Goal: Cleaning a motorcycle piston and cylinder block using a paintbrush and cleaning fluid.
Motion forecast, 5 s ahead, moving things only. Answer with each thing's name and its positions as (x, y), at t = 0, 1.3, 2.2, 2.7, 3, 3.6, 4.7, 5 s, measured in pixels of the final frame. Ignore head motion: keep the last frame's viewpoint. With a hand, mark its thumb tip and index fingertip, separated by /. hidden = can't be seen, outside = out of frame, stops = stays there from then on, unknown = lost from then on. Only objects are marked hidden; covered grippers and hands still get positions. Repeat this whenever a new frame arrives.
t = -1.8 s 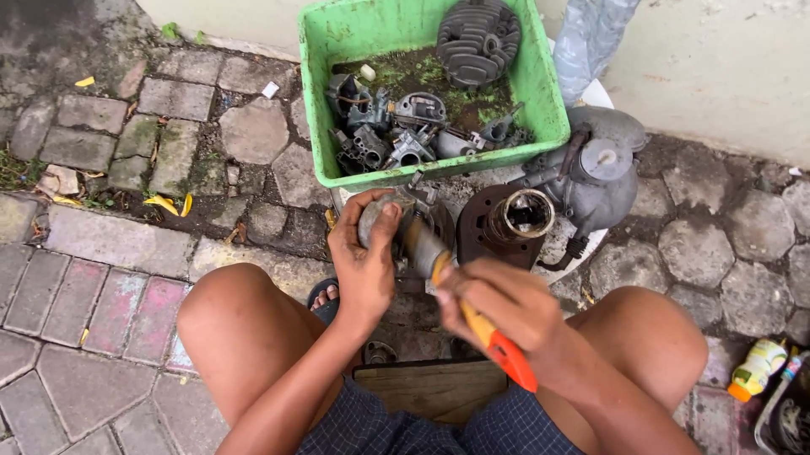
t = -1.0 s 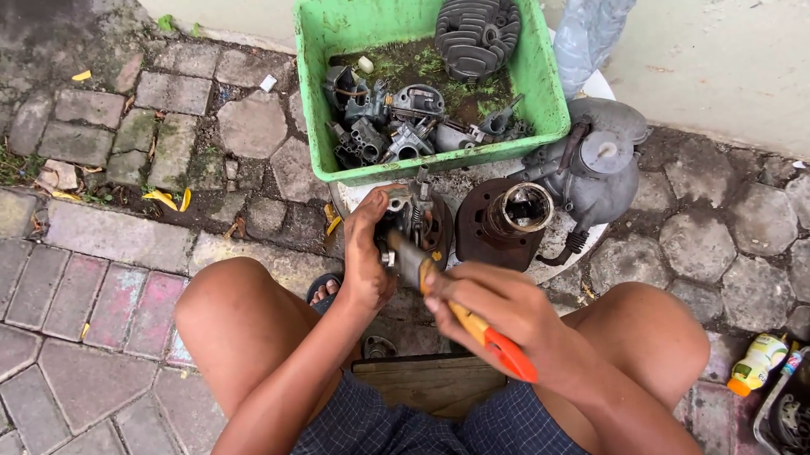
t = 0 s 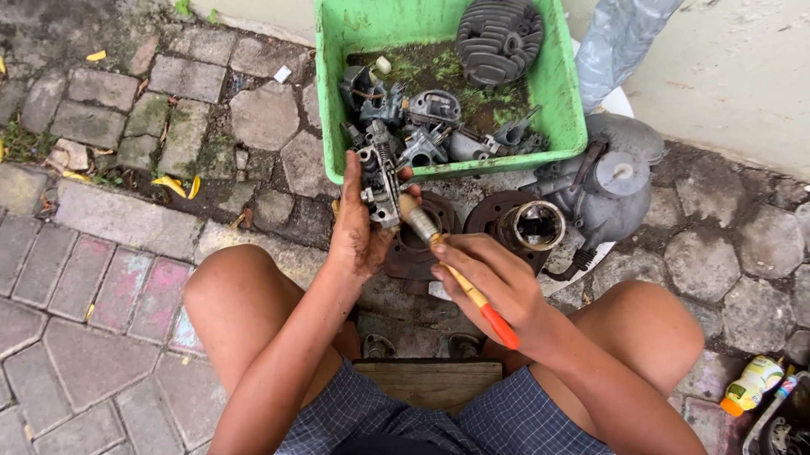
small grey metal carburetor: (380, 185) (344, 198) (340, 193) (353, 204) (358, 202) (357, 207) (380, 208) (404, 222)
paintbrush with orange-tipped handle: (456, 268) (414, 243) stops
clear plastic bottle with blue cap: (623, 37) (633, 14) (805, 347) (660, 369) (706, 364) (604, 369) (576, 369) (507, 370)
left hand: (351, 157)/(389, 156) (309, 159)/(337, 170) (308, 159)/(334, 169) (319, 167)/(347, 175) (331, 163)/(363, 173) (330, 170)/(361, 181) (348, 175)/(368, 176) (370, 215)/(387, 178)
right hand: (439, 271)/(430, 254) (591, 49)/outside outside (694, 357)/(667, 333) outside/(769, 317) (621, 364)/(608, 365) (585, 373)/(578, 351) (476, 351)/(491, 289)

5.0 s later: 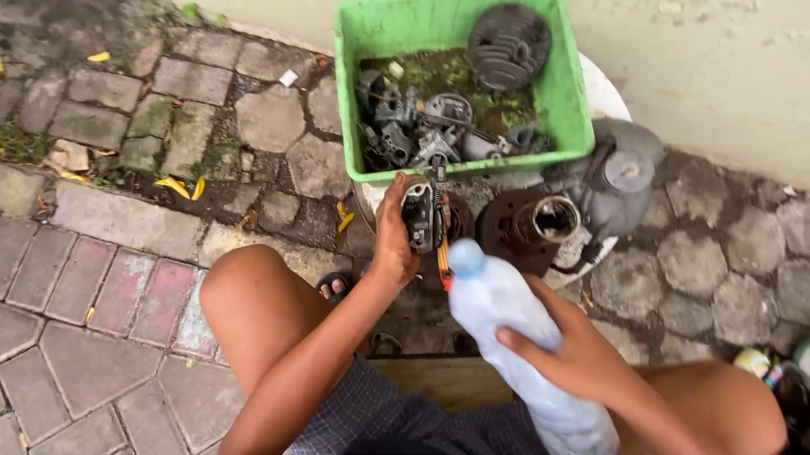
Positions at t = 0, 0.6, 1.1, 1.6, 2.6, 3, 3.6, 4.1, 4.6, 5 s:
small grey metal carburetor: (423, 215) (426, 223) (430, 219) (431, 219) (450, 233) (454, 241) (444, 239) (407, 215) (389, 183) (388, 184)
clear plastic bottle with blue cap: (529, 351) (511, 354) (515, 362) (524, 367) (606, 365) (610, 365) (589, 336) (802, 36) (643, 20) (643, 20)
left hand: (393, 207)/(405, 173) (401, 205)/(431, 198) (394, 220)/(409, 193) (398, 199)/(415, 184) (428, 206)/(444, 197) (434, 222)/(432, 201) (418, 211)/(435, 191) (387, 180)/(412, 189) (363, 152)/(374, 157) (357, 156)/(366, 150)
right hand: (501, 333)/(510, 276) (482, 326)/(499, 307) (486, 330)/(509, 308) (496, 337)/(526, 311) (533, 319)/(558, 270) (547, 306)/(571, 275) (563, 297)/(580, 253) outside (619, 51)/(711, 7) (502, 277)/(432, 255)

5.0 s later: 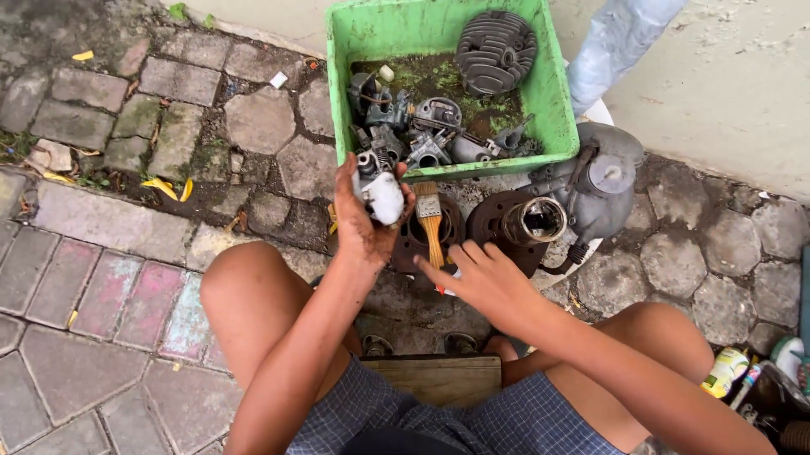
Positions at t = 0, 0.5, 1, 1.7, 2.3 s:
small grey metal carburetor: (378, 187) (372, 200) (418, 206) (448, 210) (445, 211)
paintbrush with orange-tipped handle: (432, 230) (544, 254) (469, 264) (511, 234) (495, 250)
left hand: (347, 160)/(357, 153) (346, 167)/(360, 172) (382, 182)/(392, 169) (424, 188)/(438, 180) (416, 190)/(446, 184)
right hand: (490, 279)/(421, 258) (542, 258)/(532, 233) (463, 275)/(460, 273) (499, 229)/(488, 230) (481, 256)/(478, 260)

